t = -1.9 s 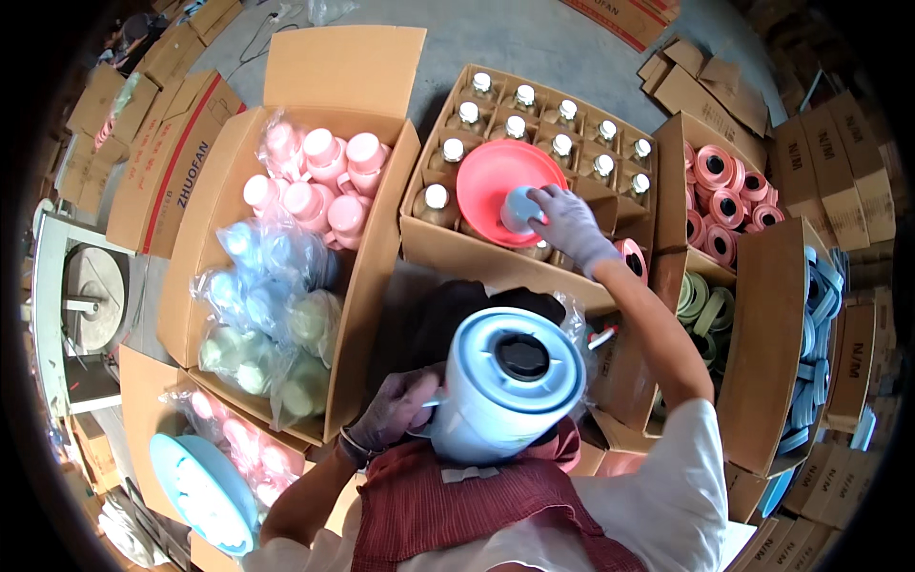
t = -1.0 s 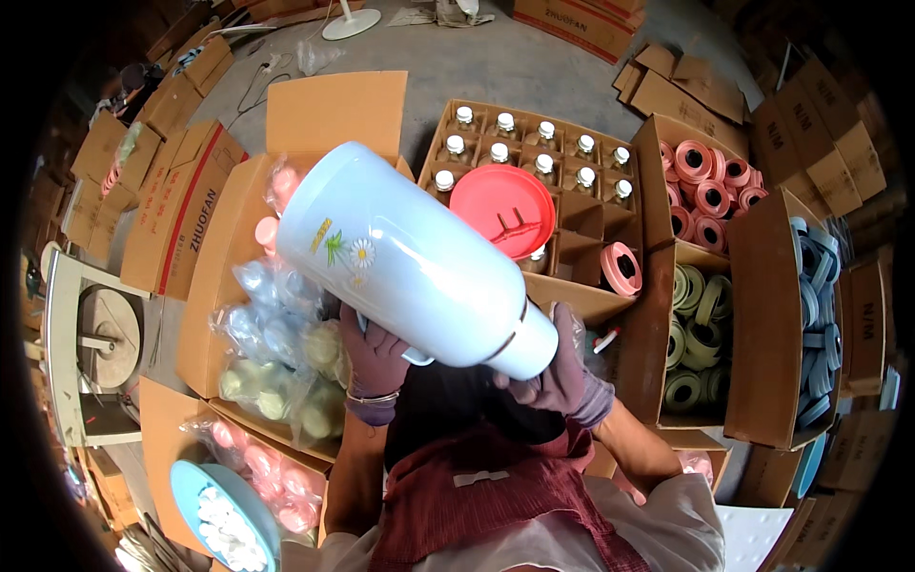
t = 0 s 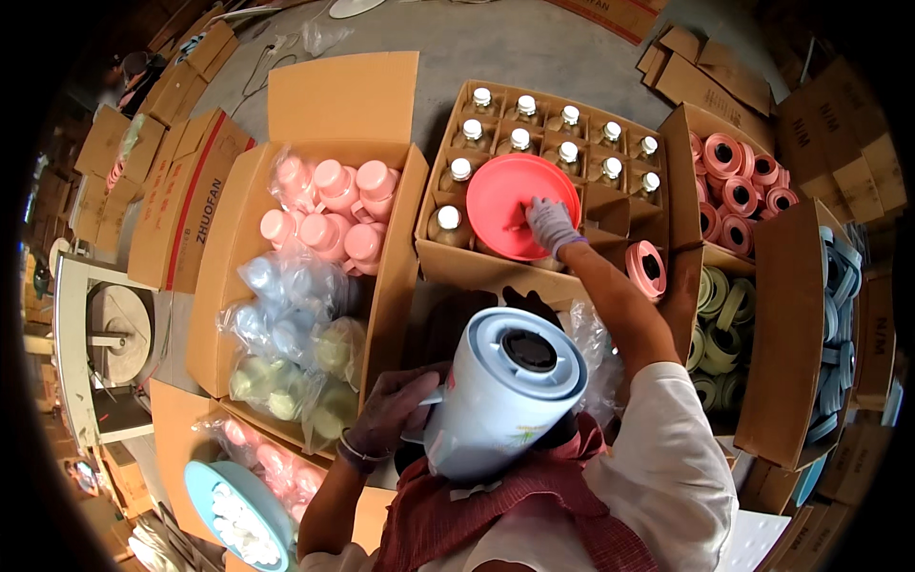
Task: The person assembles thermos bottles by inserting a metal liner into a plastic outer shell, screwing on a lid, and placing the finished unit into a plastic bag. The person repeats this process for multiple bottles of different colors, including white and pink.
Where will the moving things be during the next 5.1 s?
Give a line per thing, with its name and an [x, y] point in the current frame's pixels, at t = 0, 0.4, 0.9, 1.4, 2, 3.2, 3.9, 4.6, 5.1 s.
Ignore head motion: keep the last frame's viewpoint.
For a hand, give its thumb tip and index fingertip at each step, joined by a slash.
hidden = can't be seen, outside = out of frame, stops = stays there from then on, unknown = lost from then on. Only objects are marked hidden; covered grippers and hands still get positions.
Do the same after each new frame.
light blue thermos body: [500, 396] [494, 405] [520, 428] [512, 391] [512, 412] [512, 412] [512, 412] [512, 412] [491, 412]
light blue cup lid: hidden hidden hidden [377, 326] [527, 346] [527, 346] [527, 346] [527, 346] [490, 322]
red pronged wrench: [523, 217] [630, 434] [566, 370] [569, 194] [537, 215] stops
clear plastic bag: [289, 172] [289, 172] [289, 172] [289, 172] [289, 172] [358, 175] [411, 175] [542, 344] [484, 404]
left hand: [426, 376]/[445, 370] [441, 390]/[468, 371] [482, 470]/[479, 423] [504, 456]/[519, 429] [313, 205]/[301, 192] [395, 184]/[408, 164] [421, 228]/[432, 222] [437, 453]/[447, 445] [422, 416]/[421, 381]
right hand: [530, 225]/[532, 215] [609, 429]/[599, 404] [554, 399]/[574, 375] [567, 205]/[571, 202] [580, 255]/[579, 251] [469, 195]/[482, 163] [493, 137]/[475, 137] [585, 367]/[611, 335] [543, 481]/[539, 476]

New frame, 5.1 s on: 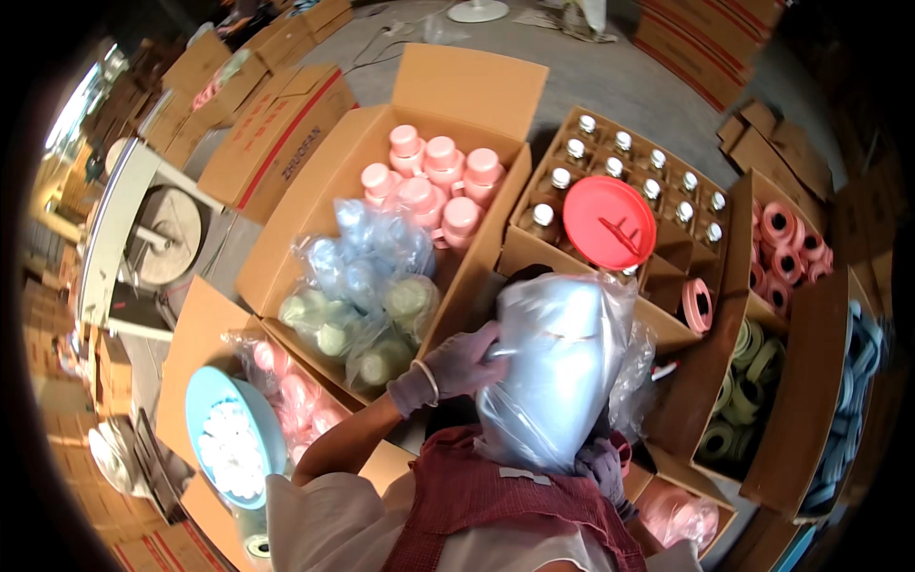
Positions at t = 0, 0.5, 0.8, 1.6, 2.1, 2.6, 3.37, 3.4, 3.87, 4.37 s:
light blue thermos body: [550, 386] [386, 230] [427, 265] [437, 256] stops
light blue cup lid: [568, 306] [320, 253] [430, 226] hidden hidden hidden hidden hidden hidden hidden
clear plastic bag: [558, 365] [364, 230] [416, 243] [429, 245] hidden hidden hidden hidden hidden hidden
pink thermos shell: [457, 232] [457, 232] [457, 232] [457, 232] [507, 133] [577, 347] [590, 342] [594, 340] [607, 326] [610, 362]
pink cup lid: [460, 214] [460, 214] [460, 214] [460, 214] [570, 219] [730, 307] [610, 232] stops
silver thermos liner: [711, 236] [711, 236] [711, 236] [711, 236] [711, 236] [711, 236] [711, 236] [711, 236] [705, 238] [691, 223]
left hand: [496, 364]/[499, 336] [360, 280]/[373, 273] [408, 275]/[404, 262] [447, 244]/[444, 244] [502, 212]/[495, 199] [531, 398]/[540, 376] [560, 260]/[550, 300] [562, 259]/[553, 299] [599, 261]/[578, 279] [647, 215]/[637, 165]
right hand: [572, 474]/[570, 467] [455, 221]/[438, 204] [467, 239]/[471, 218] [461, 318]/[449, 288] [581, 215]/[617, 188] [713, 326]/[754, 295] [657, 219]/[669, 212] [667, 222]/[680, 215] [704, 242]/[712, 229] [728, 281]/[712, 283]

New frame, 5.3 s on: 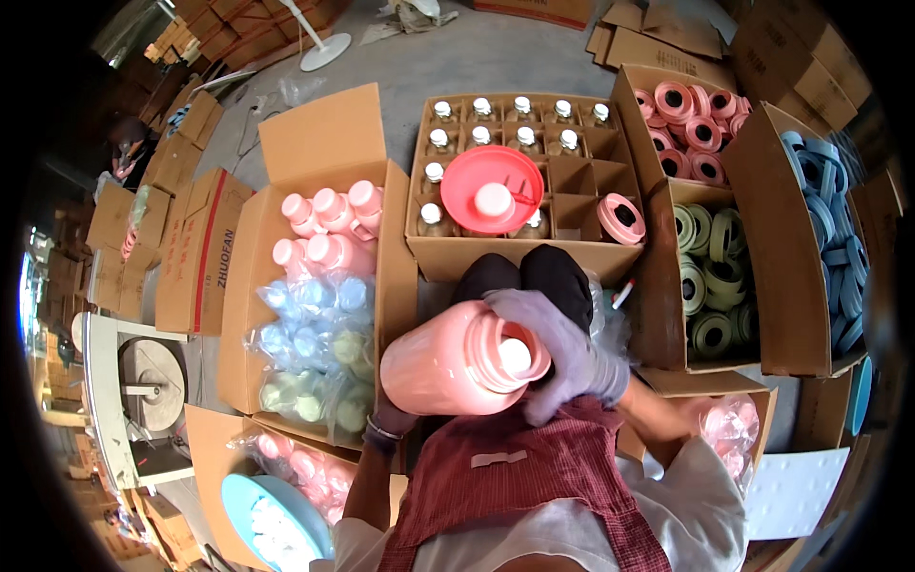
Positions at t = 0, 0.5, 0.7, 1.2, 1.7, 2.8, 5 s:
pink thermos shell: [450, 362] [469, 263] [463, 232] [468, 227] [523, 330] [517, 339] [549, 351]
silver thermos liner: [512, 356] [526, 238] [523, 212] [589, 234] [515, 324] [516, 301] hidden
pink thermos base with black center: [620, 219] [620, 219] [620, 219] [620, 219] [620, 219] [520, 178] [614, 334]
left hand: [437, 395]/[425, 359] [483, 300]/[474, 272] [485, 297]/[479, 275] [455, 280]/[454, 267] [541, 296]/[515, 299] [532, 206]/[513, 156] [505, 338]/[513, 312]
right hand: [517, 417]/[497, 310] [502, 279]/[515, 164] [473, 219]/[489, 129] [516, 229]/[535, 159] [602, 251]/[605, 240] [519, 191]/[517, 160] [611, 313]/[602, 288]

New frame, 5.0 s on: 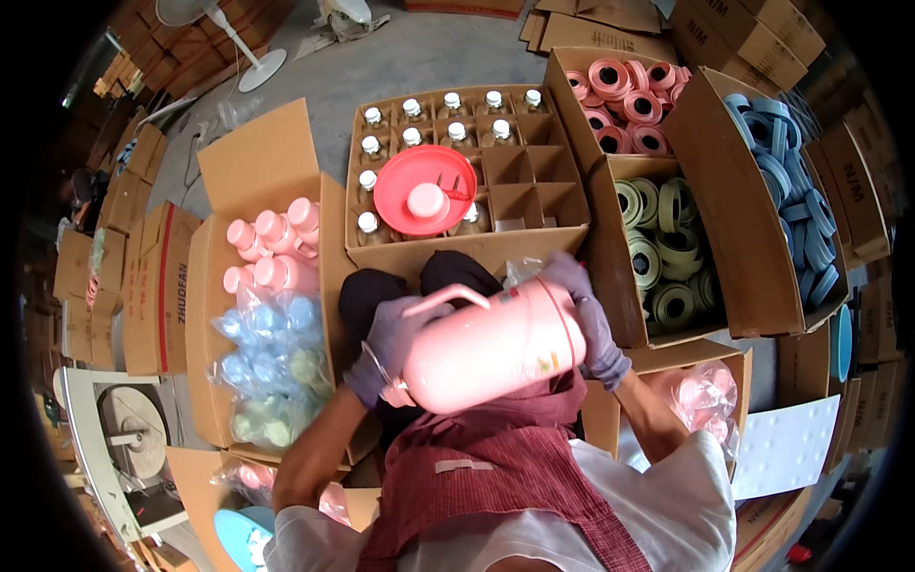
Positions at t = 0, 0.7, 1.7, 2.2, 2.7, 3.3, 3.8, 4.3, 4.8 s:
red pronged wrench: [453, 190] [453, 190] [453, 190] [453, 190] [453, 190] [447, 189] [442, 189] [422, 198] [424, 300]
pink thermos shell: [489, 347] [489, 349] [364, 281] [281, 187] [318, 176] [364, 165] [297, 222] [375, 339] [378, 353]
pink cup lid: [426, 202] [426, 202] [426, 202] [431, 203] [484, 205] [463, 239] [350, 324] hidden hidden
silver thermos liner: hidden hidden hidden [363, 236] [413, 221] hidden hidden hidden hidden
pink thermos base with black center: [566, 320] [566, 318] [442, 242] hidden hidden hidden [269, 143] [401, 302] [428, 333]
left hand: [448, 338]/[453, 311] [446, 327]/[448, 310] [311, 290]/[318, 277] [313, 244]/[310, 224] [334, 229]/[345, 202] [366, 227]/[385, 201] [270, 279]/[279, 254] [335, 335]/[341, 325] [365, 296]/[381, 301]
right hand: [558, 300]/[546, 275] [560, 279]/[534, 267] [440, 254]/[410, 207] [445, 221]/[421, 196] [468, 233]/[496, 184] [455, 266]/[467, 217] [460, 188]/[462, 186] [416, 191]/[414, 194] [451, 313]/[430, 316]

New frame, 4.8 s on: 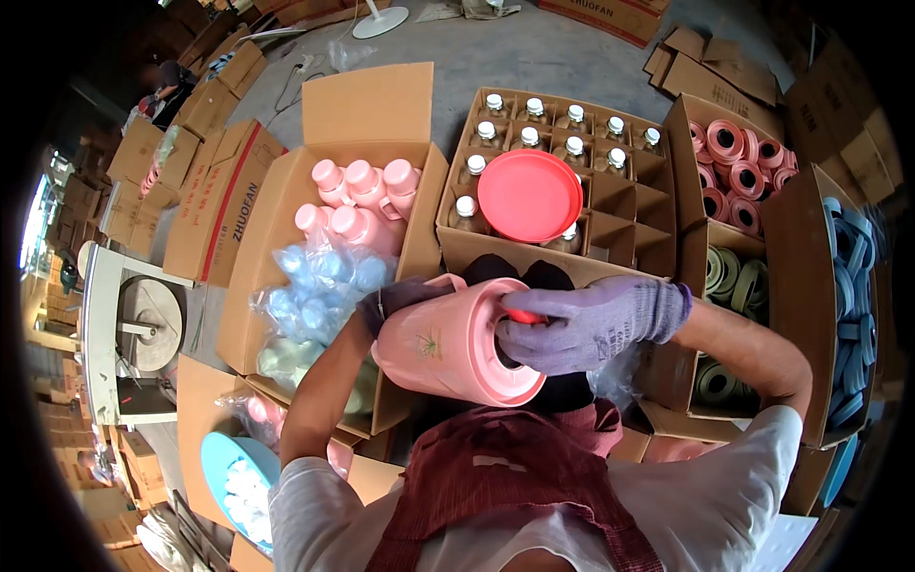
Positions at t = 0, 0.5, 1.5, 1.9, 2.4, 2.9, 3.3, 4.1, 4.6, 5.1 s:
red pronged wrench: [523, 315] [555, 312] [556, 211] stops
pink thermos shell: [448, 346] [443, 314] [531, 362] [531, 362] [531, 362] [552, 383] [664, 441] hidden hidden hidden
pink cup lid: hidden hidden [480, 295] [480, 295] [480, 295] [517, 282] [741, 370] hidden hidden hidden
pink thermos base with black center: [508, 343] [520, 317] hidden hidden hidden hidden hidden hidden hidden hidden
clear plastic bag: hidden hidden [590, 312] [624, 278] [565, 257] [536, 346] [688, 432] hidden hidden hidden
bagged green thermos: hidden hidden hidden hidden hidden hidden hidden [285, 568] [306, 564] [336, 525]
left hand: [450, 285]/[464, 294] [374, 267]/[378, 260] [554, 227]/[560, 236] [614, 295]/[609, 297] [462, 266]/[461, 247] [524, 486]/[551, 475] [574, 518]/[594, 517] [225, 522]/[221, 514] outside [285, 547]/[271, 538]
right hand: [549, 338]/[530, 335] [532, 322]/[536, 313] [593, 317]/[595, 311] [616, 296]/[611, 292] [611, 302]/[605, 302] [598, 444]/[603, 419] [702, 471]/[712, 457] [339, 292]/[336, 277] [581, 333]/[575, 317] [436, 479]/[400, 445]

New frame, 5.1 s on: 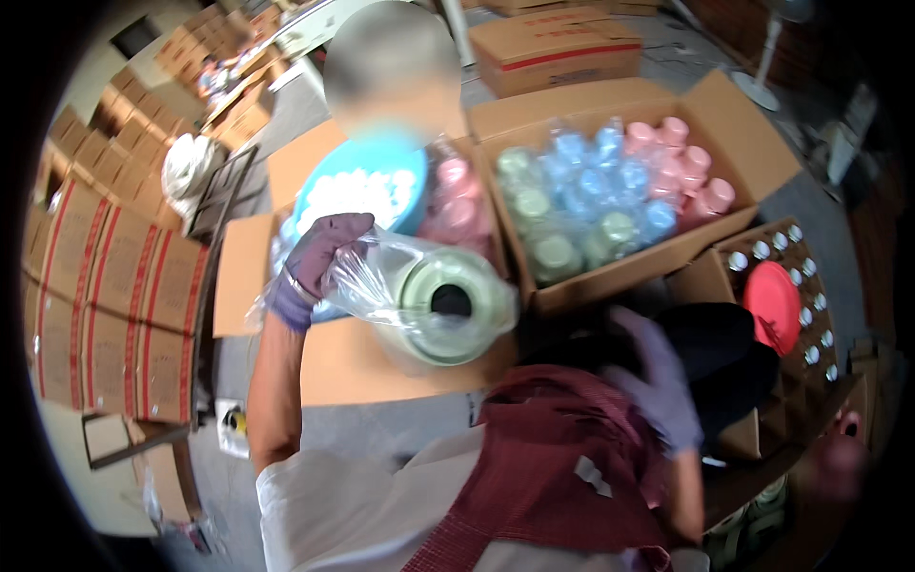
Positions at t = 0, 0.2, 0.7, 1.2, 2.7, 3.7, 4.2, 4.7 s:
bagged green thermos: [443, 303] [628, 232] [638, 239] [710, 173] hidden [697, 206] [697, 206] hidden
pink thermos shell: [671, 179] [671, 179] [671, 179] hidden [786, 207] [714, 357] stops
pink cup lid: [665, 168] [665, 168] [665, 168] hidden [715, 189] [792, 300] stops
silver thermos liner: [807, 352] [807, 352] [807, 352] [807, 352] [807, 352] [797, 359] [840, 343] [796, 266]
left hand: [363, 256]/[368, 234] [512, 215]/[509, 158] [583, 192]/[584, 198] [666, 155]/[666, 156] [721, 180]/[711, 161] [787, 305]/[794, 300] [800, 312]/[797, 296] [811, 220]/[815, 208]
right hand: [615, 374]/[626, 319] [594, 325]/[608, 278] [710, 254]/[712, 235] [715, 189]/[725, 183] [834, 248]/[824, 238] [793, 350]/[806, 350] [854, 381]/[859, 386] [772, 368]/[787, 350]

